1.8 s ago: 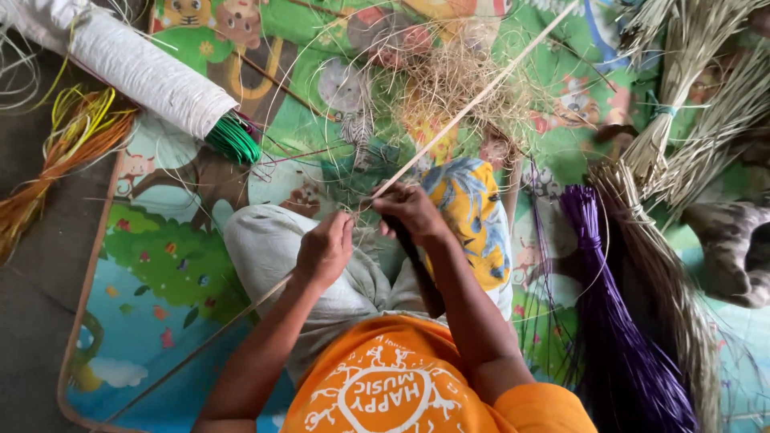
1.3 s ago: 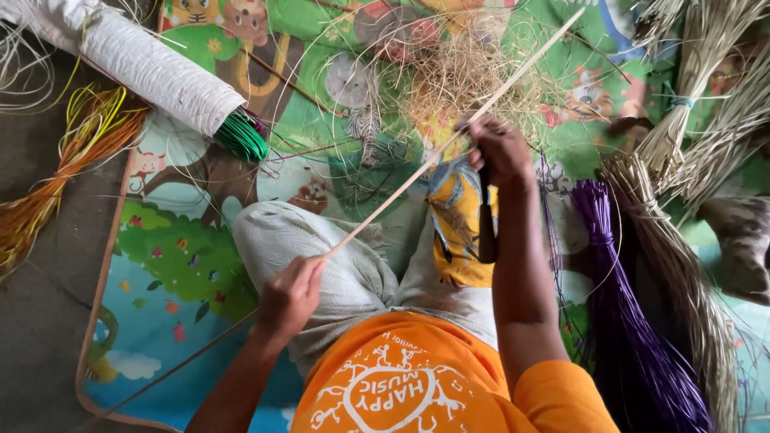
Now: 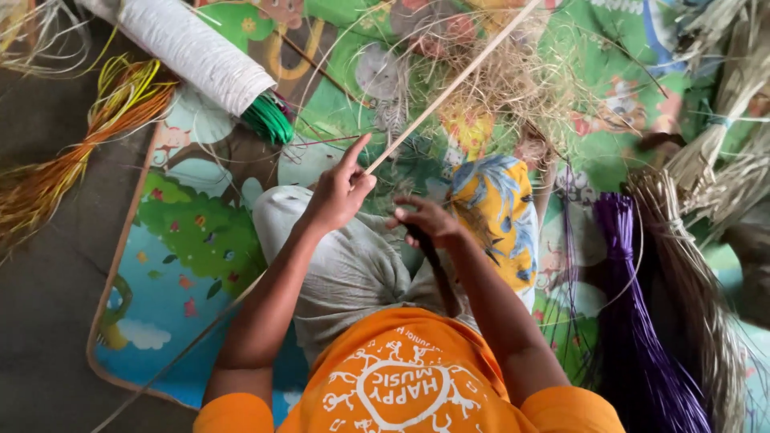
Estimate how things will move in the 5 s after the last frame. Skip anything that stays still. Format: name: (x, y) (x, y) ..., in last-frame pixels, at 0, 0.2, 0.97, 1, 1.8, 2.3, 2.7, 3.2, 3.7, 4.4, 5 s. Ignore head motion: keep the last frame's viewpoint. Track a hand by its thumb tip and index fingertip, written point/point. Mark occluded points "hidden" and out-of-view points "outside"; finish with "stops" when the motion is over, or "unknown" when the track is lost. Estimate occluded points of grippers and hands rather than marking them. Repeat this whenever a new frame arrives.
long thin rattan strip: (351, 185) (362, 185) (351, 191) (352, 190) (357, 191) (354, 195) (357, 192) (358, 191) (383, 155) (376, 185) (376, 185)
dark long-handled knife: (431, 255) (433, 263) (447, 260) (447, 262) (439, 226) (462, 220) (455, 225) (466, 234) stops
left hand: (369, 180)/(366, 136) (363, 191)/(365, 166) (339, 207)/(339, 192) (339, 209)/(339, 196) (344, 211)/(339, 200) (346, 213)/(339, 201) (348, 211)/(341, 199) (351, 211)/(344, 198) (396, 144)/(386, 152) (441, 42)/(438, 49) (334, 168)/(317, 148)
right hand: (395, 213)/(395, 199) (399, 225)/(409, 206) (425, 210)/(424, 214) (427, 212)/(425, 216) (433, 180)/(428, 180) (478, 175)/(472, 170) (463, 178)/(458, 173) (461, 180)/(455, 178) (460, 182)/(455, 179) (464, 178)/(463, 180) (461, 178)/(454, 173)

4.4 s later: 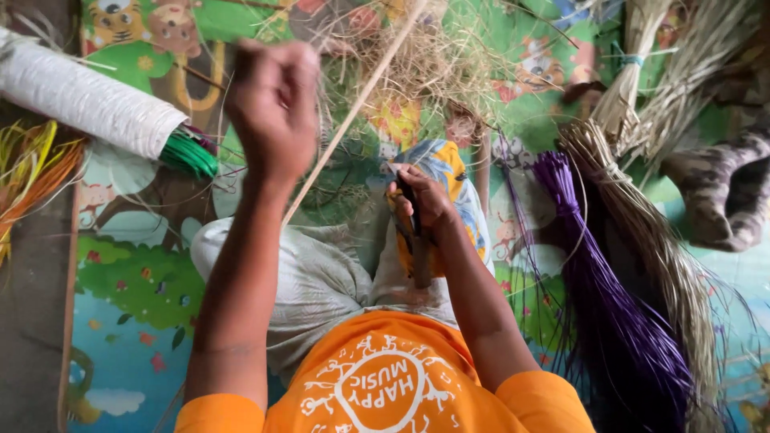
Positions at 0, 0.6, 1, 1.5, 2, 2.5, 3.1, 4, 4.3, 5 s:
long thin rattan strip: (291, 212) (291, 212) (296, 212) (305, 199) (308, 196) (304, 196) (343, 209) (365, 213) (362, 220) (371, 208)
dark long-handled knife: (416, 225) (414, 225) (414, 231) (413, 231) (413, 230) (415, 230) (391, 255) (446, 205) (446, 206) (438, 213)
left hand: (299, 58)/(302, 64) (263, 195)/(242, 177) (287, 257)/(270, 240) (275, 245)/(274, 234) (274, 245)/(274, 235) (274, 244)/(272, 236) (331, 223)/(332, 220) (325, 257)/(334, 254) (328, 261)/(337, 258) (333, 249)/(340, 234)
right hand: (400, 173)/(399, 176) (399, 173)/(391, 170) (398, 175)/(390, 174) (394, 178)/(388, 176) (393, 179)/(391, 181) (394, 178)/(394, 180) (362, 204)/(358, 193) (426, 146)/(428, 143) (426, 148)/(431, 147) (417, 156)/(423, 156)

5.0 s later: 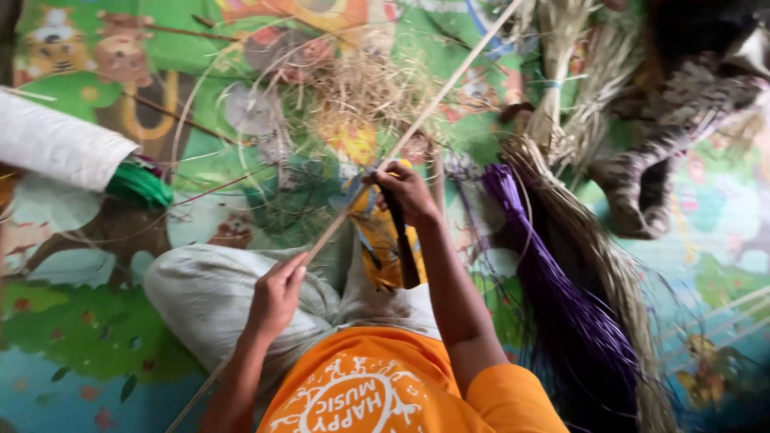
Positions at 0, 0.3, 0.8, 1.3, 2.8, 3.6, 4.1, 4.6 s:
long thin rattan strip: (337, 223) (336, 221) (338, 225) (338, 226) (339, 231) (344, 229) (330, 237) (330, 246)
dark long-handled knife: (399, 226) (395, 229) (393, 231) (393, 233) (378, 264) (388, 254) (402, 224) (390, 249)
left hand: (300, 269)/(307, 253) (301, 271)/(305, 256) (299, 274)/(307, 267) (300, 275)/(309, 273) (308, 271)/(319, 270) (311, 279)/(320, 281) (291, 291)/(297, 295) (315, 266)/(324, 264)
right hand: (376, 174)/(381, 173) (370, 176)/(374, 175) (369, 181)/(369, 179) (368, 182)/(371, 182) (348, 220)/(345, 214) (355, 209)/(353, 206) (374, 174)/(375, 170) (360, 201)/(357, 194)

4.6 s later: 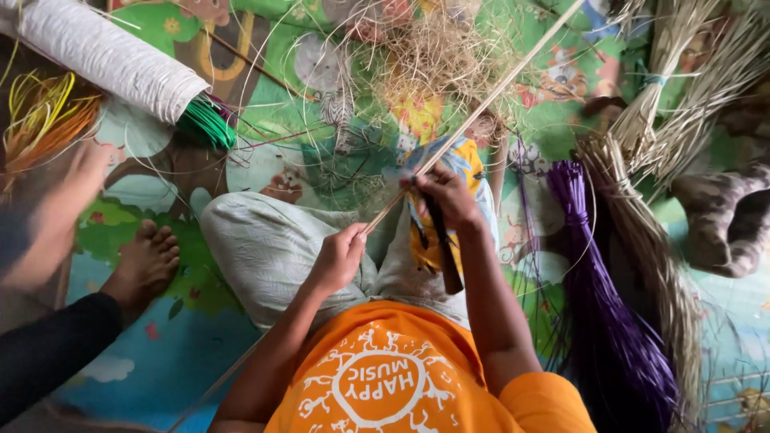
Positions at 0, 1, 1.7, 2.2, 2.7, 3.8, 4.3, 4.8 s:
dark long-handled knife: (439, 231) (442, 229) (440, 229) (437, 229) (426, 234) (449, 198) stops
left hand: (362, 234)/(371, 233) (361, 245)/(370, 235) (358, 244)/(367, 231) (359, 244)/(369, 234) (347, 249)/(359, 241) (342, 257)/(354, 258) stops
right hand: (418, 176)/(416, 168) (415, 178)/(413, 169) (413, 177)/(412, 170) (412, 178)/(414, 174) (406, 181)/(406, 173) (430, 151)/(431, 149) stops

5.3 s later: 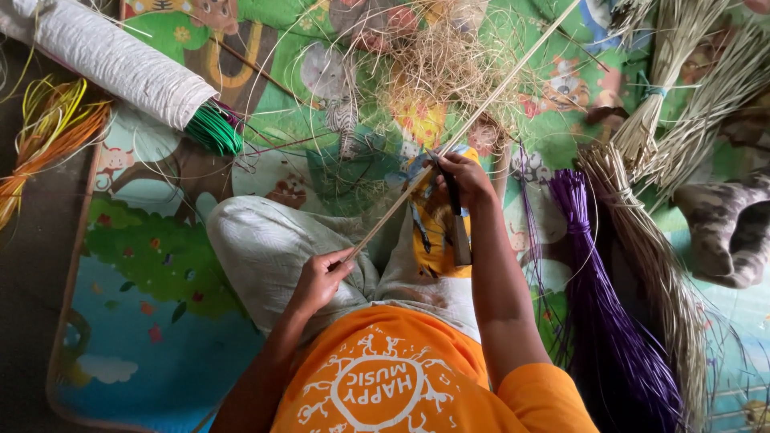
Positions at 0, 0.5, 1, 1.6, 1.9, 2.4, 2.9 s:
long thin rattan strip: (386, 216) (388, 213) (386, 213) (392, 211) (395, 210) (405, 199) (393, 195)
dark long-handled knife: (456, 207) (458, 206) (458, 205) (530, 294) (529, 287) (529, 287) hidden
left hand: (352, 263)/(354, 249) (348, 260)/(353, 250) (352, 263)/(355, 253) (356, 257)/(355, 260) (362, 257)/(359, 259) (376, 239)/(376, 234) (361, 239)/(359, 241)
right hand: (434, 157)/(434, 153) (436, 159)/(435, 155) (438, 157)/(436, 154) (515, 257)/(517, 256) (522, 246)/(534, 248) (447, 209)/(456, 227) (544, 354)/(527, 358)

